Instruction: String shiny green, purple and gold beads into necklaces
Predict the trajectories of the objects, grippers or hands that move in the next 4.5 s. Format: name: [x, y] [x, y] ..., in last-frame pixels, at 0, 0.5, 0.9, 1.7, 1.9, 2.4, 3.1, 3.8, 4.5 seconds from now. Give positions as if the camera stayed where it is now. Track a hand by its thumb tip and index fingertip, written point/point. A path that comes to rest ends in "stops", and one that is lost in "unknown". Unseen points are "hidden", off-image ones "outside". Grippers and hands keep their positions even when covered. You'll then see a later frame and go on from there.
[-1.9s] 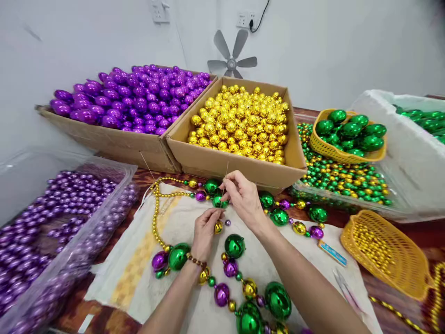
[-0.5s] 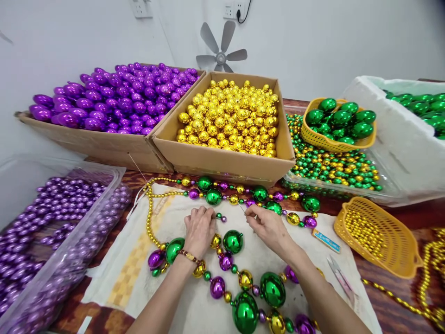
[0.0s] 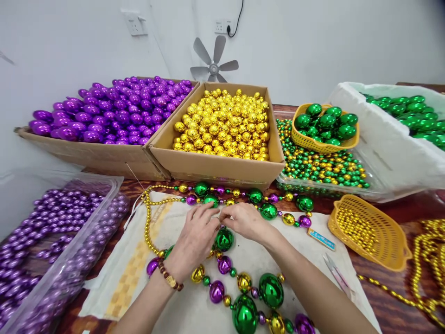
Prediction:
long thin beading needle: [222, 214] [227, 221] [214, 224] [212, 210] [214, 209] [227, 219] [231, 221] stops
left hand: [217, 226]/[221, 230] [215, 227]/[215, 230] [215, 223]/[212, 226] [213, 226]/[212, 227] [214, 227]/[216, 218] [227, 227]/[230, 221] [231, 230]/[235, 220] stops
right hand: [227, 219]/[222, 222] [244, 207]/[240, 210] [216, 228]/[211, 224] [233, 218]/[231, 222] [236, 220]/[235, 225] [240, 220]/[238, 226] stops

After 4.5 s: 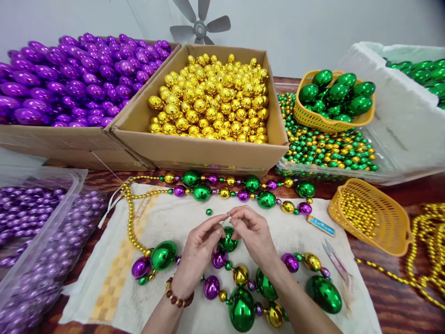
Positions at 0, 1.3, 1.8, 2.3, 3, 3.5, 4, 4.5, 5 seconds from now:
large green, purple and gold bead necklace: [221, 278] [221, 279] [222, 279] [221, 280] [223, 277] [240, 274] stops
long thin beading needle: [227, 217] [228, 219] [229, 221] [230, 225] [239, 218] [252, 216] [250, 213] [249, 216] [248, 219]
pink thread snips: [337, 261] [337, 261] [337, 261] [337, 261] [337, 261] [337, 261] [340, 258] [354, 250] [277, 229]
left hand: [223, 229]/[228, 216] [224, 231]/[232, 218] [218, 233]/[233, 217] [217, 235]/[236, 223] [237, 225]/[240, 227] [253, 223]/[251, 223] [251, 220]/[251, 223] [249, 221]/[250, 226] [248, 225]/[250, 230]
right hand: [233, 219]/[230, 225] [235, 220]/[233, 222] [236, 220]/[233, 222] [236, 219]/[232, 224] [249, 205]/[246, 212] [286, 213]/[279, 217] [341, 263]/[345, 265] [358, 258]/[348, 256] [277, 230]/[265, 221]

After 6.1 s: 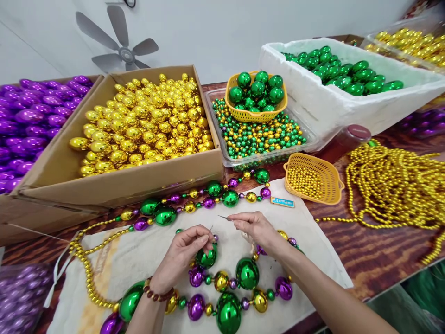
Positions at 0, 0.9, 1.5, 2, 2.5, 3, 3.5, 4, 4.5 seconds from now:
large green, purple and gold bead necklace: [213, 287] [205, 295] [201, 294] [197, 292] stops
long thin beading needle: [210, 230] [195, 228] [194, 228] [189, 220] [190, 223] [191, 224] stops
pink thread snips: [236, 222] [297, 229] stops
left hand: [208, 238]/[212, 241] [196, 233]/[202, 232] [193, 230]/[198, 227] [189, 225]/[193, 212] [189, 229]/[194, 217] [190, 230]/[194, 221] [190, 231]/[195, 222] stops
right hand: [232, 222]/[226, 219] [208, 224]/[204, 226] [201, 220]/[200, 225] [194, 221]/[194, 226] [194, 222]/[194, 228] stops

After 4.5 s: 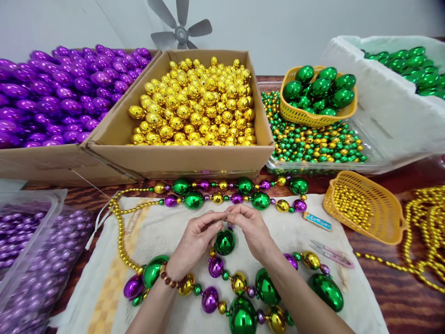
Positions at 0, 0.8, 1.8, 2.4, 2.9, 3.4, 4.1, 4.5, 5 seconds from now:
large green, purple and gold bead necklace: [222, 286] [222, 286] [222, 287] [223, 287] [223, 288] [222, 288] [222, 306] [223, 329] outside
long thin beading needle: [225, 216] [224, 216] [222, 217] [229, 216] [231, 214] [228, 211] [228, 218] [213, 212] [174, 256]
left hand: [223, 223]/[230, 216] [220, 223]/[232, 213] [215, 223]/[232, 215] [218, 225]/[232, 221] [218, 222]/[231, 217] [224, 216]/[231, 214] [234, 225]/[239, 226] [223, 218]/[224, 234] [168, 199]/[166, 210]
right hand: [230, 216]/[230, 221] [228, 219]/[226, 221] [227, 216]/[224, 220] [235, 207]/[231, 211] [242, 200]/[240, 208] [243, 197]/[242, 205] [239, 199]/[238, 208] [225, 230]/[220, 216] [222, 248]/[221, 256]

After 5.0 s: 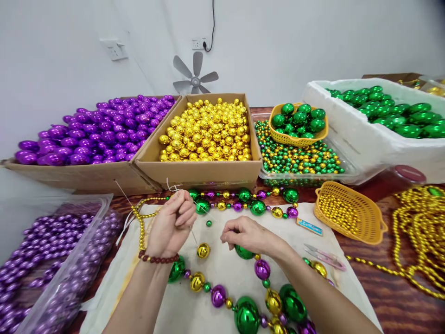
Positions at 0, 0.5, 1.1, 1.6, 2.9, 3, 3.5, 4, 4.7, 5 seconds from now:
large green, purple and gold bead necklace: [233, 292] [236, 286] [242, 287] [243, 291] [243, 285] [245, 288] [249, 286] [252, 291] [249, 289] [248, 287]
long thin beading needle: [191, 230] [219, 220] [234, 220] [230, 207] [238, 212] [239, 213] [251, 223] [249, 221] [242, 222] [242, 222]
pink thread snips: [325, 258] [325, 258] [325, 258] [325, 258] [325, 258] [325, 258] [325, 258] [326, 251] [276, 226] [266, 226]
left hand: [189, 193]/[188, 200] [228, 218]/[229, 228] [238, 219]/[237, 231] [232, 209]/[229, 222] unknown
right hand: [224, 235]/[223, 243] [232, 217]/[226, 215] [261, 206]/[261, 215] [244, 213]/[243, 209] [240, 213]/[237, 213] [244, 214]/[241, 213] [318, 241]/[316, 241] [333, 255]/[327, 250] [274, 228]/[271, 222] [264, 227]/[264, 222]

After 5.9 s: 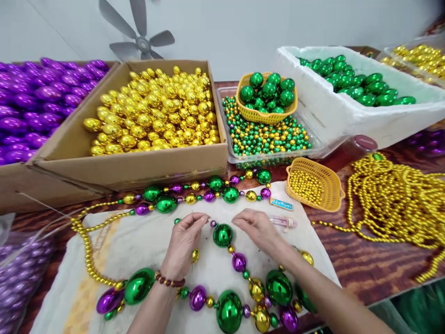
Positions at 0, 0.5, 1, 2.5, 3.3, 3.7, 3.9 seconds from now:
large green, purple and gold bead necklace: [217, 293] [210, 294] [206, 294] [200, 285] stops
long thin beading needle: [193, 237] [191, 223] [192, 218] [194, 214] stops
left hand: [208, 217]/[207, 218] [206, 216]/[206, 218] [192, 214]/[201, 211] [194, 216]/[198, 211] [195, 218]/[199, 211] [192, 220]/[200, 213] [192, 220]/[203, 214]
right hand: [235, 220]/[231, 225] [210, 206]/[209, 205] [206, 209]/[203, 213] [197, 216]/[195, 223] [197, 215]/[196, 222] [195, 216]/[196, 219] [196, 211]/[195, 219]

